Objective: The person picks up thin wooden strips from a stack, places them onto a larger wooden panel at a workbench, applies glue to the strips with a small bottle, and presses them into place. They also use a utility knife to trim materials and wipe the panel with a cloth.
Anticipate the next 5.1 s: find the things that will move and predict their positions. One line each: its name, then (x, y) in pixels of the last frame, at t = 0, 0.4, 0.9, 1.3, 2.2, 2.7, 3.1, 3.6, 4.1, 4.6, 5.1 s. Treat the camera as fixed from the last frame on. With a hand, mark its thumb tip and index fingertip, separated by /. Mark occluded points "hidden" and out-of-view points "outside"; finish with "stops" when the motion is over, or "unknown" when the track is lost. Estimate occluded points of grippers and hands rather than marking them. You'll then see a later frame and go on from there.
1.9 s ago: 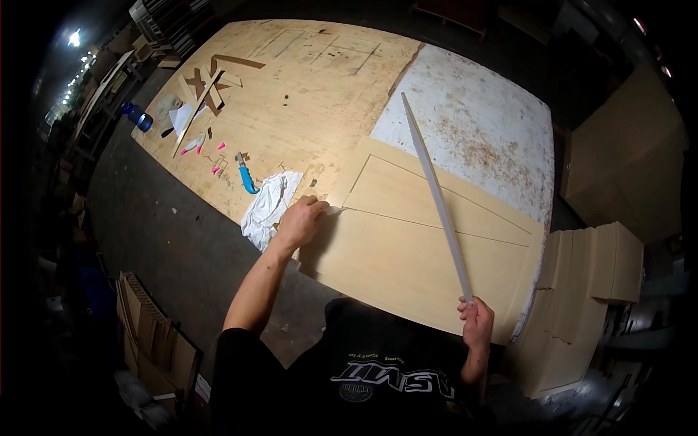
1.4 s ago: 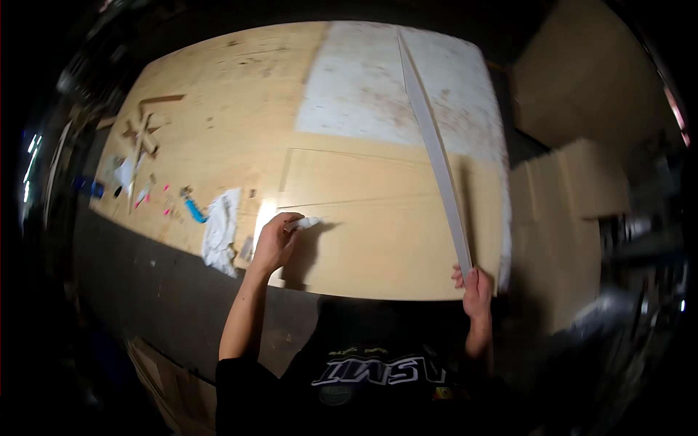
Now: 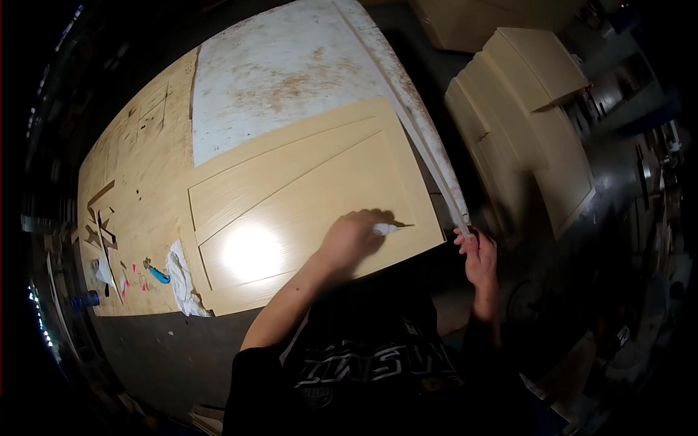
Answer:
pointed wooden strip with gray back: (414, 118) (364, 115) (286, 207) (309, 223) (286, 237) (288, 238) (291, 222) (311, 231) stops
small white glue bottle: (384, 229) (224, 250) (179, 290) (161, 292) stops
left hand: (378, 234)/(387, 217) (226, 254)/(221, 248) (179, 292)/(181, 293) (175, 284)/(168, 284) (240, 251)/(224, 241) (237, 251)/(219, 240) (233, 252)/(220, 240) (231, 253)/(216, 239) (231, 254)/(216, 239) (233, 255)/(218, 241) (236, 254)/(218, 239)
right hand: (466, 232)/(458, 231) (432, 225)/(423, 221) (366, 232)/(367, 211) (394, 243)/(392, 219) (365, 239)/(366, 215) (362, 236)/(362, 213) (355, 239)/(357, 218) (349, 241)/(353, 219) (348, 240)/(352, 218) (353, 240)/(355, 219) (412, 215)/(434, 188)

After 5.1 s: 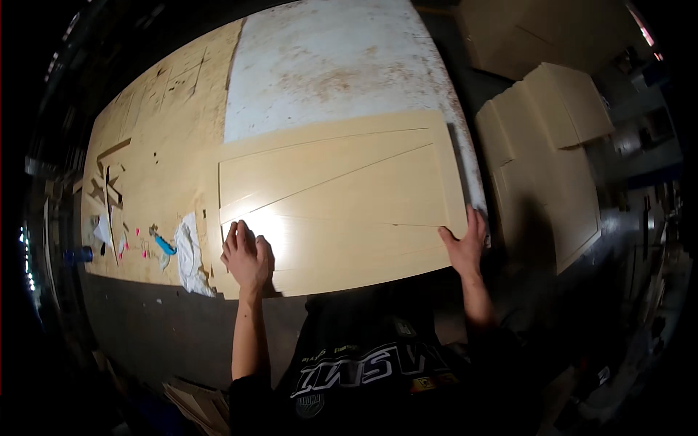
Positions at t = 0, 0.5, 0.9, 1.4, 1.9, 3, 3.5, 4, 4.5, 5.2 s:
pointed wooden strip with gray back: (340, 231) (333, 228) (324, 231) (320, 224) (321, 144) (98, 215) hidden hidden hidden hidden
left hand: (258, 238)/(240, 220) (258, 239)/(239, 222) (264, 236)/(244, 220) (262, 235)/(242, 220) (250, 279)/(225, 275) (252, 373)/(249, 377) (308, 361)/(315, 356) (325, 381)/(327, 375) (338, 391)/(341, 384) (338, 387)/(342, 383)
right hand: (442, 228)/(466, 205) (434, 230)/(451, 203) (406, 240)/(405, 217) (410, 233)/(410, 215) (400, 198)/(397, 205) (104, 194)/(112, 204) (193, 364)/(197, 362) (227, 374)/(226, 370) (241, 397)/(240, 390) (228, 392)/(229, 387)

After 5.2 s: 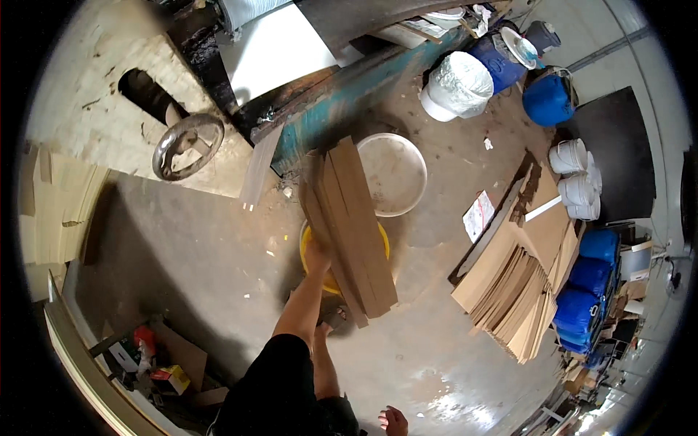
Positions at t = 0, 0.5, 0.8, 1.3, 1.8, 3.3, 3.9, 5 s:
pointed wooden strip with gray back: (330, 249) (326, 266) (339, 324) (418, 134) (384, 49) outside outside hidden
left hand: (336, 247)/(330, 244) (322, 263)/(323, 265) (347, 308)/(347, 309) (278, 278)/(281, 263) (191, 318)/(193, 323) (167, 36)/(173, 35) (262, 1)/outside outside
right hand: (391, 412)/(390, 406) (388, 398)/(393, 390) (377, 381)/(405, 368) (435, 256)/(451, 259) (410, 93)/(419, 86) (206, 160)/(213, 165) (133, 149)/(136, 158) (105, 128)/(113, 135)

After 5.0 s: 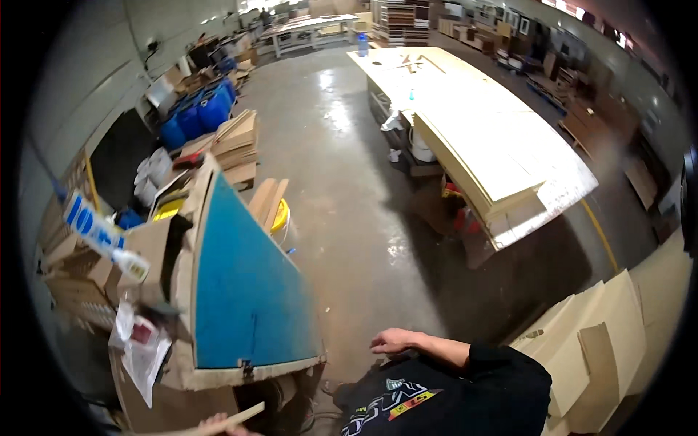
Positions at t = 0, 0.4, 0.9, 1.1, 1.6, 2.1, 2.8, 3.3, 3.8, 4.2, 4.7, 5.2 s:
pointed wooden strip with gray back: (218, 425) (414, 244) (466, 144) (484, 129) (481, 122) (474, 116) (482, 131) (485, 143) (484, 145) (483, 147) (483, 130) (475, 123)
left hand: (228, 419)/(203, 415) (376, 266)/(380, 248) (447, 177)/(458, 167) (465, 154)/(470, 142) (461, 129)/(461, 124) (460, 126)/(459, 119) stops
right hand: (373, 351)/(372, 347) (442, 257)/(432, 239) (483, 214)/(487, 219) (494, 201)/(505, 199) (485, 180)/(497, 179) (481, 178)/(493, 177) (479, 167)/(489, 167) (481, 164)/(490, 165) (481, 161)/(491, 163) (479, 162)/(489, 163) (479, 168)/(489, 167) (482, 177)/(493, 174)

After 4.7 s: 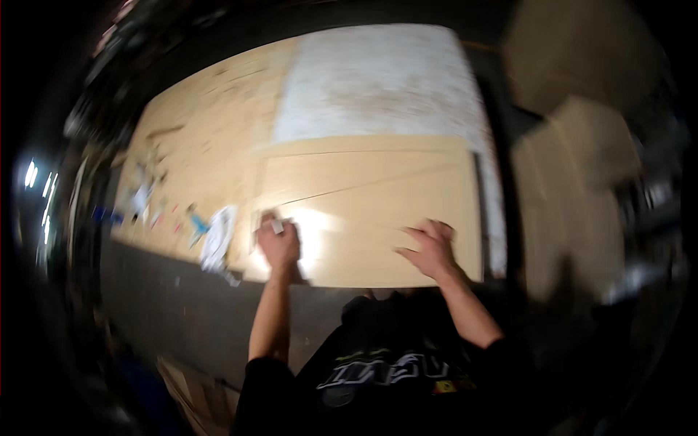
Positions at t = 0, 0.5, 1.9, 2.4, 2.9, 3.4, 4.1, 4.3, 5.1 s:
pointed wooden strip with gray back: (354, 223) (351, 222) (350, 222) (339, 217) (238, 282) (158, 287) (187, 290) (180, 296) (169, 283)
blue utility knife: (199, 223) (199, 223) (199, 223) (199, 223) (199, 223) (199, 223) (209, 212) (207, 231) (207, 265)
right hand: (400, 250)/(405, 230) (411, 247)/(416, 227) (413, 249)/(414, 230) (416, 236)/(418, 216) (318, 291)/(312, 274) (232, 259)/(231, 251) (208, 216)/(210, 206) (203, 229)/(205, 222) (201, 266)/(206, 265)

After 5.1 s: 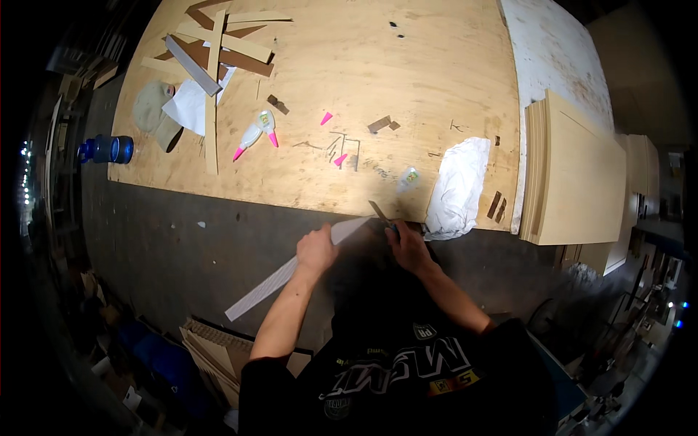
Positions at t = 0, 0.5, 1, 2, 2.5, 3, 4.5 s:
pointed wooden strip with gray back: (292, 267) (291, 267) (291, 267) (292, 262) (291, 261) (289, 259) (582, 223)
blue utility knife: (389, 226) (389, 228) (383, 228) (382, 229) (381, 229) (376, 226) (465, 143)
left hand: (339, 244)/(327, 230) (337, 244)/(325, 231) (336, 244)/(324, 231) (335, 243)/(323, 229) (335, 242)/(323, 229) (317, 246)/(306, 228) (568, 207)/(580, 194)
right hand: (388, 231)/(392, 226) (385, 229)/(389, 224) (382, 232)/(388, 228) (379, 233)/(384, 228) (380, 234)/(384, 230) (377, 231)/(383, 228) (587, 274)/(601, 265)

